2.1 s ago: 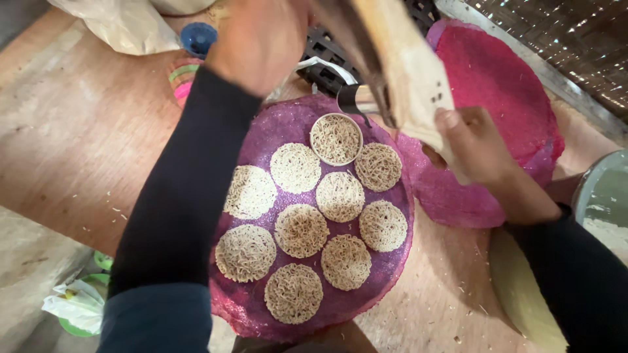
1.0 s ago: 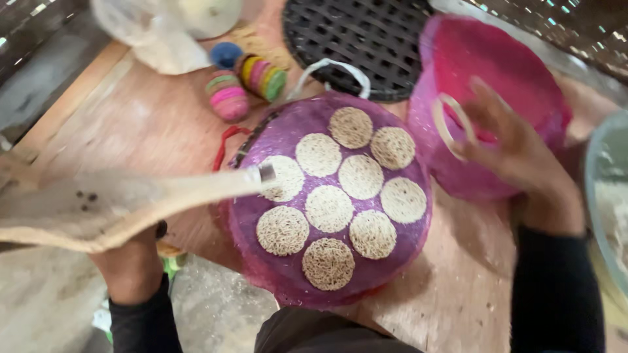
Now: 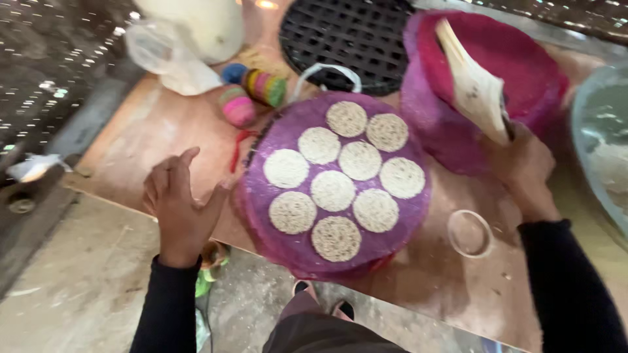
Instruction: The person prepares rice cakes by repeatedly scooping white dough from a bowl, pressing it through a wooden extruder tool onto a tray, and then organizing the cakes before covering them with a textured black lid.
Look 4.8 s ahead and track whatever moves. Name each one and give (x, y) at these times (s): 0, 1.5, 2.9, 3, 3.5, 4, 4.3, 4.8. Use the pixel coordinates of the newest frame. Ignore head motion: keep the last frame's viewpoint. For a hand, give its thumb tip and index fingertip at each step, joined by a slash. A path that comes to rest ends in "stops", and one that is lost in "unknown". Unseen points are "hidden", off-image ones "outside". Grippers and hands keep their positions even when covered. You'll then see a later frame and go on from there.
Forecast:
light wooden press plunger with handle: (478, 93) (444, 111) stops
dark wooden press body with metal barrel: (504, 110) (465, 117) stops
green fluted cup: (233, 97) (218, 125) (267, 139) stops
red fluted cup: hidden (229, 136) (401, 140) (415, 154) (405, 156) stops
orange fluted cup: hidden (225, 140) (203, 141) (206, 137) (316, 213) (384, 257) (376, 244) (376, 244)
bright pink fluted cup: (237, 108) (200, 135) hidden hidden hidden (317, 205) (303, 205) (257, 213)
left hand: (226, 189)/(196, 151) (230, 156)/(211, 119) (181, 132)/(213, 132) (181, 126)/(216, 128) (303, 179)/(336, 200) (312, 186)/(339, 208) (302, 184)/(329, 201) (218, 155)/(222, 129)
right hand: (481, 142)/(506, 133) (244, 124)/(245, 122) (417, 137)/(417, 129) (434, 155)/(436, 148) (330, 197)/(331, 183) (394, 244)/(399, 241) (390, 229)/(395, 224) (270, 210)/(270, 202)

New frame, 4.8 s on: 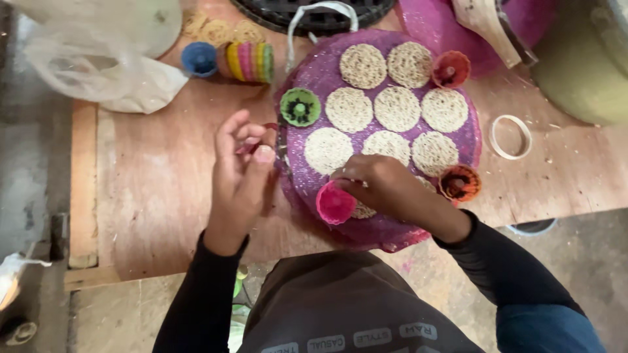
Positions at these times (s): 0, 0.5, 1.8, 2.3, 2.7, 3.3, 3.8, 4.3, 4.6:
bright pink fluted cup: (336, 202) (317, 196) stops
round black lattice tray: (314, 8) (314, 8) outside (375, 42) (399, 146) (385, 154) (396, 145) (384, 124) (391, 125)
left hand: (269, 154)/(250, 117) (211, 174)/(189, 147) (212, 146)/(189, 127) (210, 108)/(194, 49) (279, 175)/(266, 147) (279, 187)/(250, 160) (328, 168)/(286, 138) (258, 138)/(244, 134) (267, 135)/(261, 139)
right hand: (339, 190)/(335, 181) (303, 101)/(309, 84) outside (432, 94)/(459, 79) (411, 187)/(431, 179) (408, 182)/(419, 167) (492, 47)/(511, 29) (480, 97)/(470, 86) (483, 96)/(478, 82)

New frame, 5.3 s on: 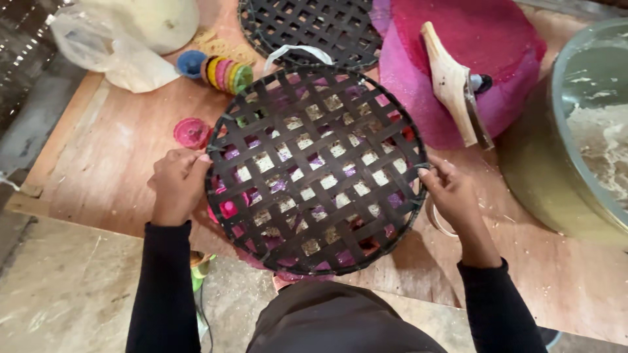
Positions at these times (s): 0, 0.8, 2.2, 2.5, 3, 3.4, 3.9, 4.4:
light wooden press plunger with handle: (449, 81) (449, 81) (100, 290) (63, 290) (23, 247) (123, 210) (159, 183) (229, 176)
dark wooden press body with metal barrel: (474, 85) (474, 85) (131, 266) (107, 254) (120, 197) (221, 174) (263, 162) (302, 151)
white plastic ring mold: (444, 216) (444, 216) (444, 216) (444, 216) (444, 216) (444, 216) (440, 211) (262, 225)
round dark red mesh liner: (461, 34) (461, 34) (463, 25) (425, 1) (336, 152) (310, 171) stops
left hand: (206, 159)/(204, 154) (197, 150)/(169, 130) (105, 238)/(39, 226) (68, 247)/(32, 236) (27, 243)/(64, 194) (100, 200)/(128, 170) (169, 177)/(140, 147) (214, 177)/(187, 145)
right hand: (423, 175)/(424, 160) (451, 143)/(469, 126) (467, 42)/(465, 45) outside (297, 241)/(285, 222) (284, 254)/(276, 228) (436, 231)/(437, 225) (321, 240)/(311, 213)

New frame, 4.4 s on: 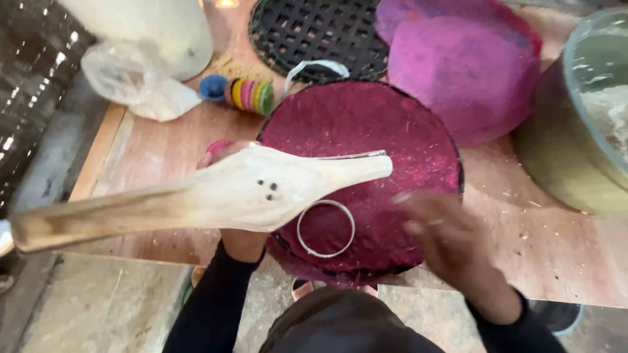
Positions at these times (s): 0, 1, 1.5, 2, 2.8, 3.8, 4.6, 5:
light wooden press plunger with handle: (267, 189) outside outside (556, 96) (560, 117) (606, 96) (593, 56) (576, 53)
dark wooden press body with metal barrel: (334, 157) (552, 92) (538, 102) (536, 148) (572, 191) (608, 151) (599, 114) (591, 110)
left hand: (279, 187)/(254, 160) outside outside outside outside outside outside outside
right hand: (400, 231)/(387, 206) outside outside outside outside outside outside outside

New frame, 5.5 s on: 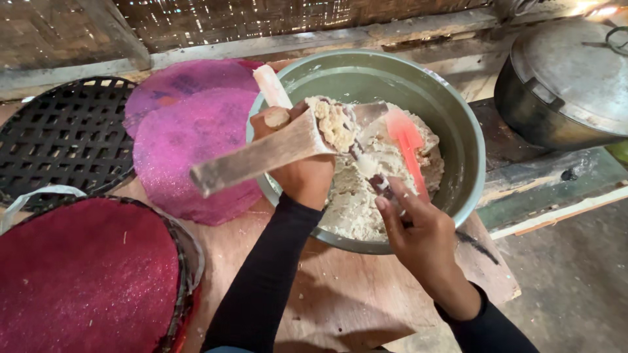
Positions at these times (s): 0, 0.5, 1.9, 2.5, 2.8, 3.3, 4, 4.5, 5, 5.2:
light wooden press plunger with handle: (277, 103) (279, 127) outside outside outside outside outside outside outside outside
dark wooden press body with metal barrel: (326, 127) (195, 109) outside outside outside outside outside outside outside outside
wooden-handled knife: (381, 184) (450, 201) hidden hidden hidden hidden hidden hidden hidden hidden
left hand: (326, 113)/(296, 109) (244, 114)/(189, 96) outside outside outside outside outside outside outside outside
right hand: (385, 205)/(393, 183) (429, 201)/(440, 198) outside (24, 284)/(73, 284) (64, 238)/(107, 258) (53, 264)/(100, 264) (42, 275)/(111, 256) outside/(65, 293) (2, 303)/(45, 290) outside/(35, 292)

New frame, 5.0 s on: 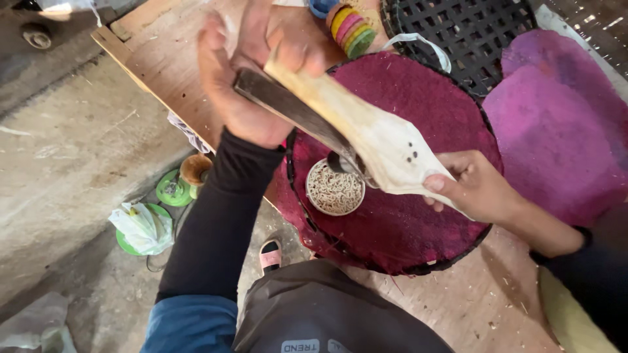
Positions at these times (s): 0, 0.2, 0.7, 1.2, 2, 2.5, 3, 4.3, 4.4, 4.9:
light wooden press plunger with handle: (397, 152) (422, 157) (392, 155) (349, 140) (568, 298) outside outside outside outside outside
dark wooden press body with metal barrel: (351, 160) (366, 163) (292, 148) (248, 135) (503, 262) outside outside outside outside outside
white plastic ring mold: (336, 186) (336, 186) (336, 186) (379, 201) (386, 226) (391, 243) (391, 243) hidden hidden hidden
left hand: (190, 45)/(253, 25) (295, 181)/(346, 64) (370, 182)/(364, 138) (356, 178)/(344, 132) (514, 250)/(526, 234) outside outside outside outside outside
right hand: (423, 181)/(416, 184) (451, 193)/(427, 188) (357, 226)/(349, 189) (376, 230)/(378, 176) outside outside outside outside outside outside

